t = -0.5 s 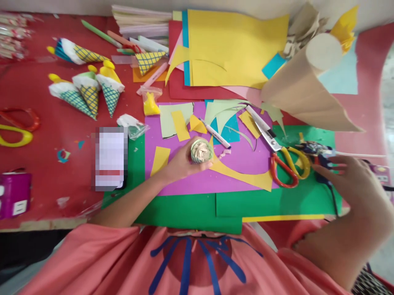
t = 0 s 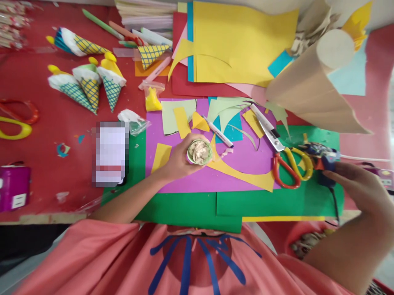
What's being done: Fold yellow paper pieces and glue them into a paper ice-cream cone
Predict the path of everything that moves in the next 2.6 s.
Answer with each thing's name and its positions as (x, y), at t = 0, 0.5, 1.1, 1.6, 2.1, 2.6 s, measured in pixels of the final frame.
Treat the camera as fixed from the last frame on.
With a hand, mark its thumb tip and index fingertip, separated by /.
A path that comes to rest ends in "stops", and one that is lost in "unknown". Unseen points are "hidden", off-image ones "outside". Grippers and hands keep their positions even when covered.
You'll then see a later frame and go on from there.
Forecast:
blue hot glue gun: (324, 157) (377, 150) (281, 162) (254, 165) stops
right hand: (323, 172)/(324, 166) (350, 164)/(343, 161) (261, 174)/(258, 176) (235, 178)/(240, 177) (234, 175)/(243, 180) (234, 176)/(235, 176)

